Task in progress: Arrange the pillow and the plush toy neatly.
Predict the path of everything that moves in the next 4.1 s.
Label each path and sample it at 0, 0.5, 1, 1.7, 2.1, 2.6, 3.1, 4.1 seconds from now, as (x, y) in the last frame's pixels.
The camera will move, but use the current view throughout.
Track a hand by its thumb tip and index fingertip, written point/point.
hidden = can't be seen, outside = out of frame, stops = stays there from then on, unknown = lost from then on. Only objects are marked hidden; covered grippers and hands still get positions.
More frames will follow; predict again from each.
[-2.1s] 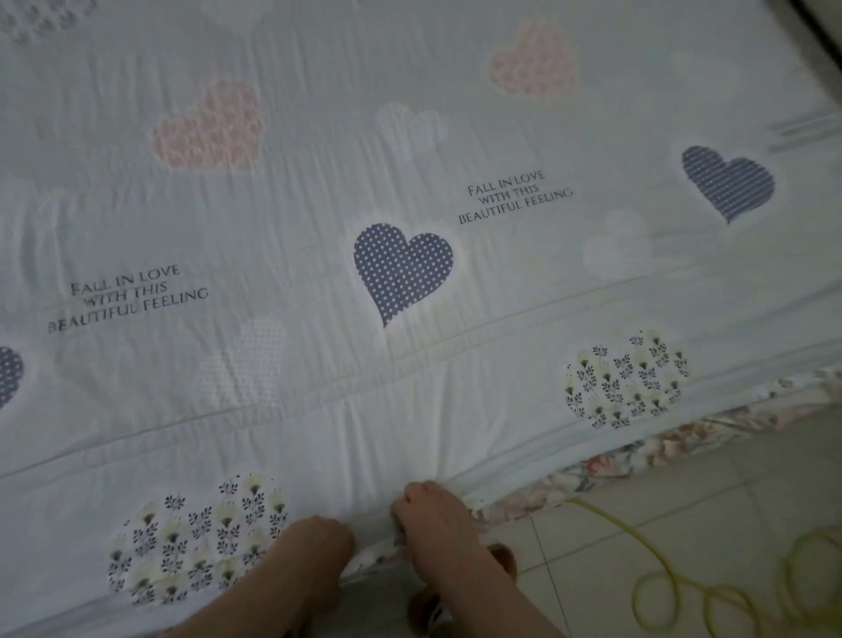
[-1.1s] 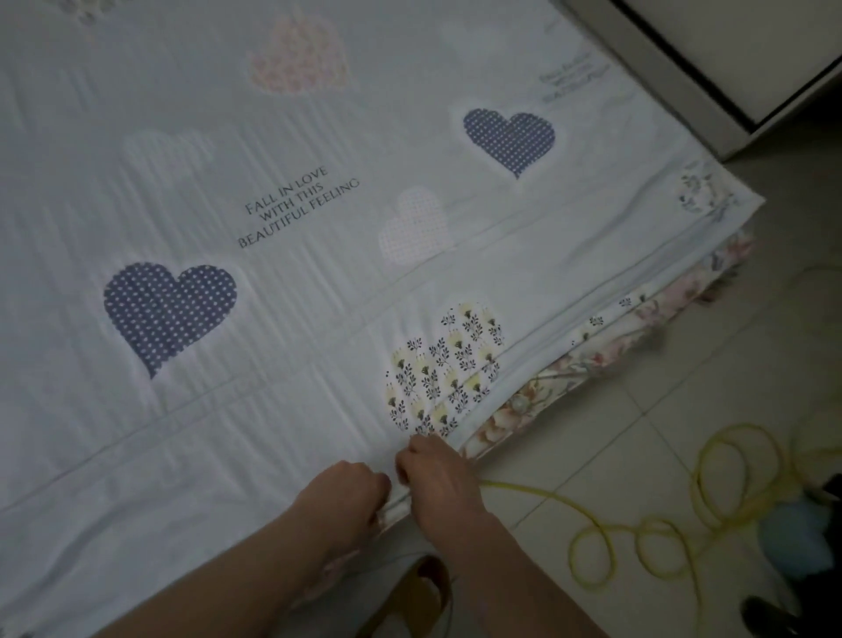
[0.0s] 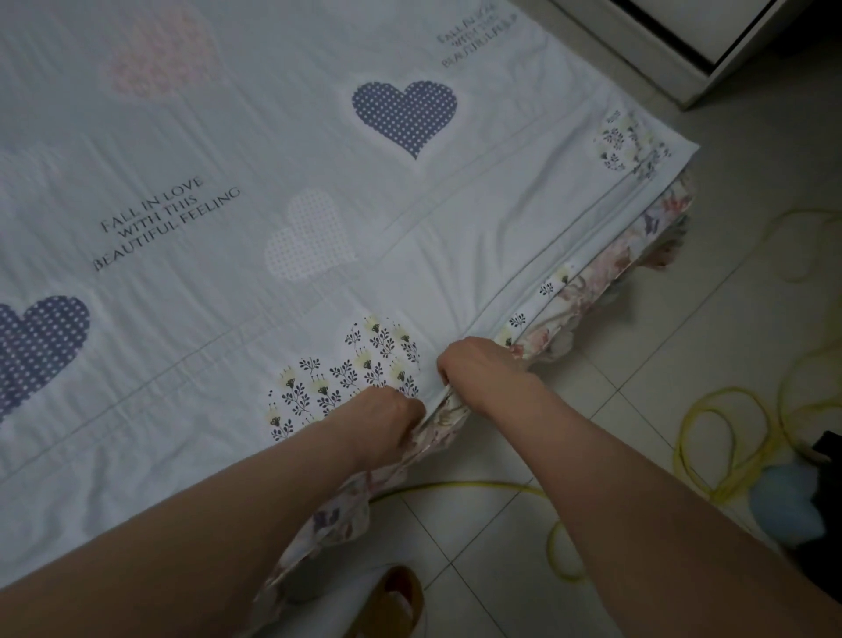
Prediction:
light blue heart-print bed sheet: (263, 210) (283, 185) (352, 134) (420, 120) (426, 90) (450, 91) (478, 93) (425, 28)
left hand: (407, 427)/(406, 431) (421, 420)/(418, 413) (453, 385)/(435, 381) (565, 314)/(546, 317) (626, 231)/(596, 232) (659, 210)/(640, 220) (673, 211)/(651, 217) (592, 67)/(578, 89)
right hand: (465, 377)/(449, 372) (438, 384)/(441, 368) (474, 324)/(463, 327) (609, 269)/(605, 255) (641, 189)/(648, 180) (664, 156)/(683, 146) (686, 169)/(688, 155) (642, 104)/(635, 111)

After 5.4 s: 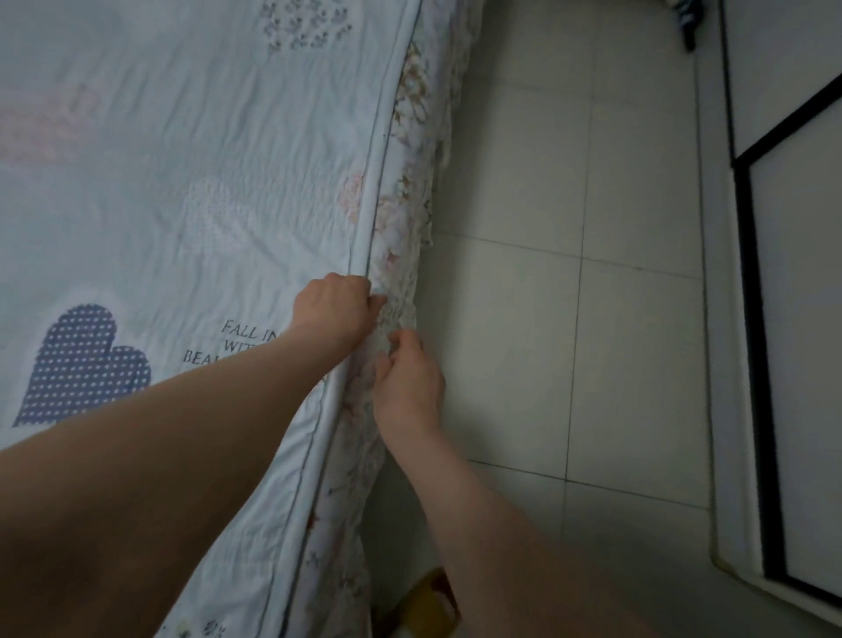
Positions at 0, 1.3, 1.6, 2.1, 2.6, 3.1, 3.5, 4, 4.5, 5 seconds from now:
light blue heart-print bed sheet: (184, 224) (195, 104) (215, 105) outside outside outside outside outside outside outside
left hand: (380, 286)/(353, 295) (391, 169)/(379, 184) (408, 175)/(391, 179) (419, 43)/(398, 48) (420, 14)/(408, 31) outside/(429, 17) outside outside outside outside
right hand: (388, 353)/(392, 332) (403, 80)/(395, 64) (403, 86)/(400, 76) (425, 10)/(421, 5) outside outside outside outside outside outside

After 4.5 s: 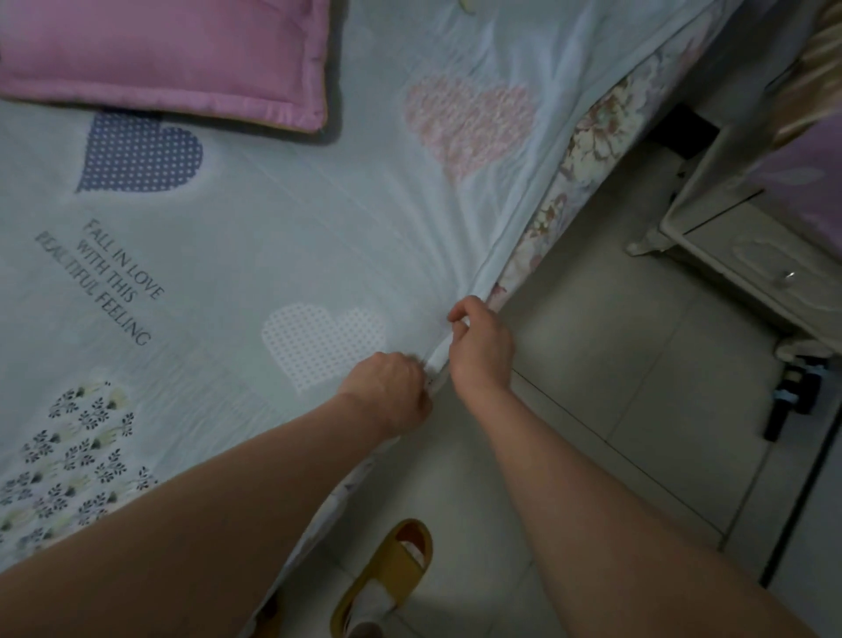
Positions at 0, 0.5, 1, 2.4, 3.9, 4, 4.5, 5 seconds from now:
light blue heart-print bed sheet: (224, 263) (244, 235) (307, 181) (392, 147) outside outside outside outside
left hand: (426, 382)/(408, 369) (466, 308)/(441, 303) (512, 235)/(486, 226) (554, 203)/(554, 185) (665, 44)/(642, 64) (698, 30)/(679, 52) (694, 57)/(675, 69) outside
right hand: (462, 325)/(452, 319) (492, 266)/(486, 255) (528, 167)/(518, 160) (567, 177)/(559, 170) outside outside outside outside

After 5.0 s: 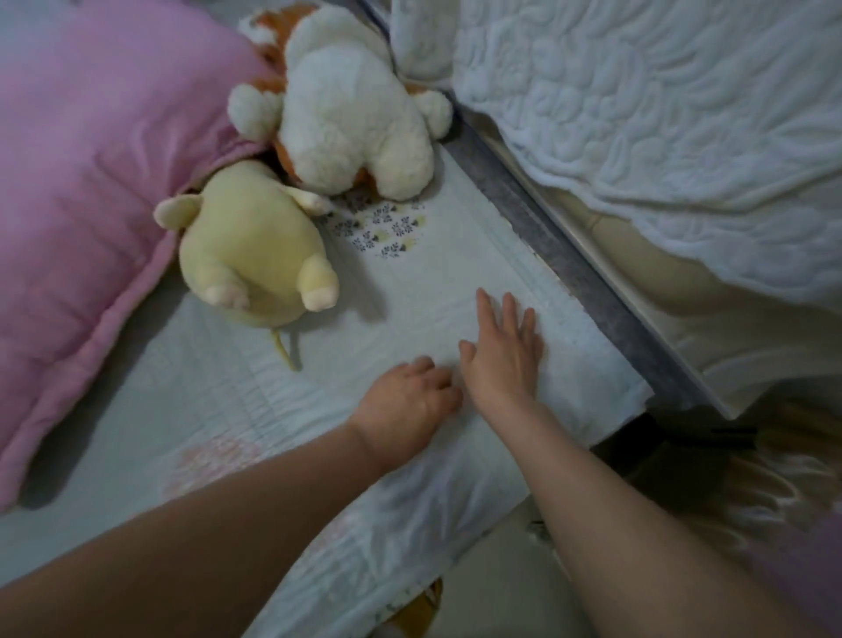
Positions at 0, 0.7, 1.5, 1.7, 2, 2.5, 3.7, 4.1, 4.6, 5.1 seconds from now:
pale yellow plush toy: (250, 243) (251, 254) (254, 253) (204, 229) (94, 224) outside hidden hidden outside outside
orange and white corgi plush: (345, 112) (331, 93) (326, 100) (273, 80) (258, 150) (258, 150) (310, 181) (323, 190) (160, 176) outside
left hand: (432, 403)/(441, 401) (239, 279)/(250, 203) (195, 264)/(220, 217) (129, 274)/(139, 218) outside outside (280, 218)/(234, 125) (257, 197)/(243, 124) outside outside
right hand: (465, 333)/(484, 281) (254, 142)/(299, 53) (316, 135)/(320, 98) (242, 141)/(252, 106) outside/(51, 142) outside (254, 158)/(327, 125) (289, 160)/(325, 135) outside outside

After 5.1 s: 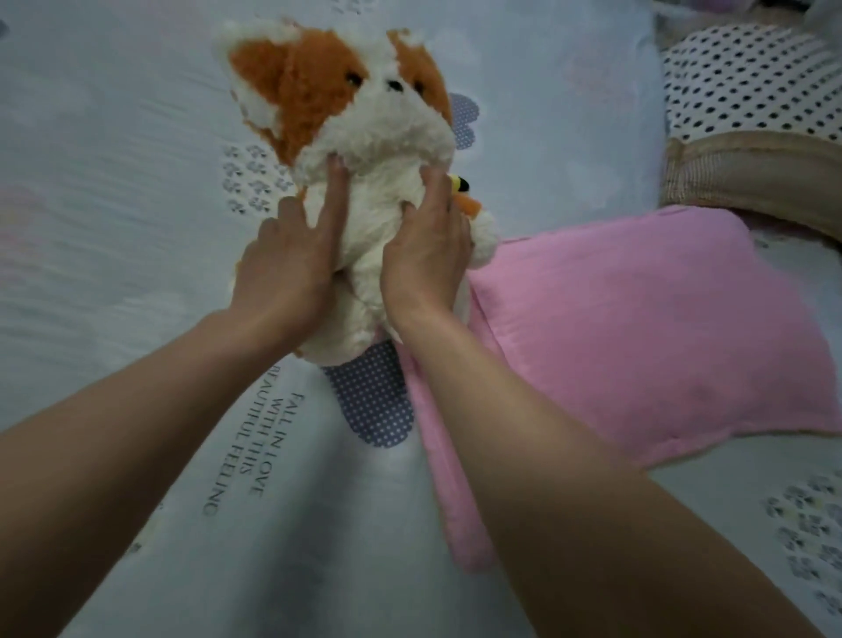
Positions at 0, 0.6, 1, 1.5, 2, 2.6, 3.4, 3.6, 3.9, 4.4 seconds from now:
pink-backed polka-dot pillow: (605, 349) (605, 349) (605, 349) (569, 360) (568, 393) (537, 499) (537, 509) (523, 487) (417, 400) (333, 367)
orange and white corgi plush: (362, 197) (235, 241) stops
left hand: (334, 249)/(329, 147) (323, 284)/(334, 211) (538, 369)/(541, 311) (596, 307)/(566, 245) (570, 342)/(551, 305) (546, 484)/(500, 408) (670, 492)/(589, 414) (749, 461)/(624, 364) (539, 313)/(536, 225) (335, 362)/(301, 277)
right hand: (407, 213)/(415, 170) (391, 308)/(399, 252) (553, 370)/(593, 346) (582, 378)/(681, 398) (649, 437)/(720, 410) (653, 544)/(705, 507) (679, 545)/(702, 504) (675, 518)/(683, 443) (500, 428)/(495, 343) (385, 400)/(453, 371)

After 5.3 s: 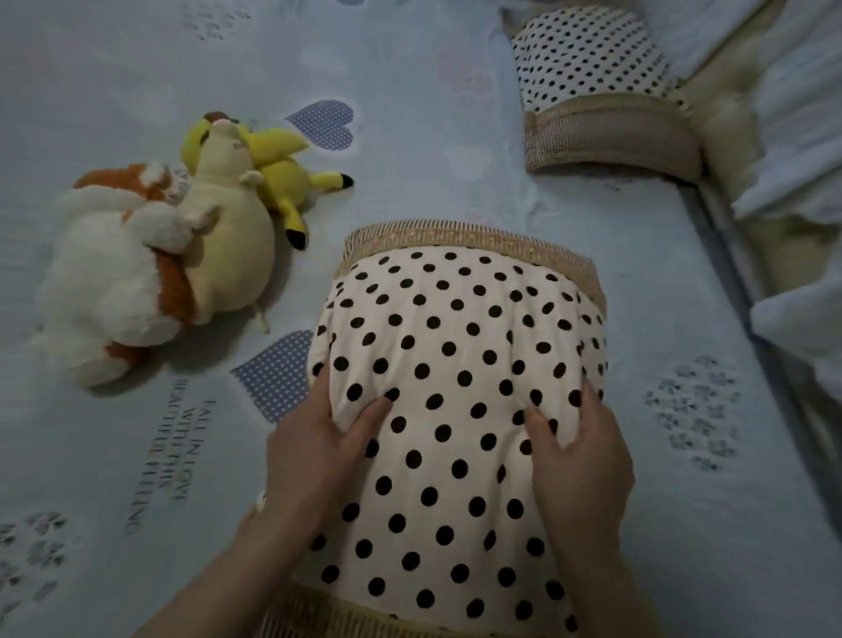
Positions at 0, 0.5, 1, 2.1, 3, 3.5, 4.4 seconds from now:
pink-backed polka-dot pillow: (447, 428) (439, 448) stops
left hand: (391, 402)/(343, 355) (505, 319)/(476, 262) (481, 305)/(470, 271) (471, 489)/(469, 429) outside outside/(473, 550) (488, 324)/(475, 278)
right hand: (529, 408)/(580, 374) (571, 332)/(605, 289) (495, 301)/(510, 280) (553, 515)/(589, 463) outside/(480, 624) (514, 632)/(536, 537) (537, 328)/(564, 298)

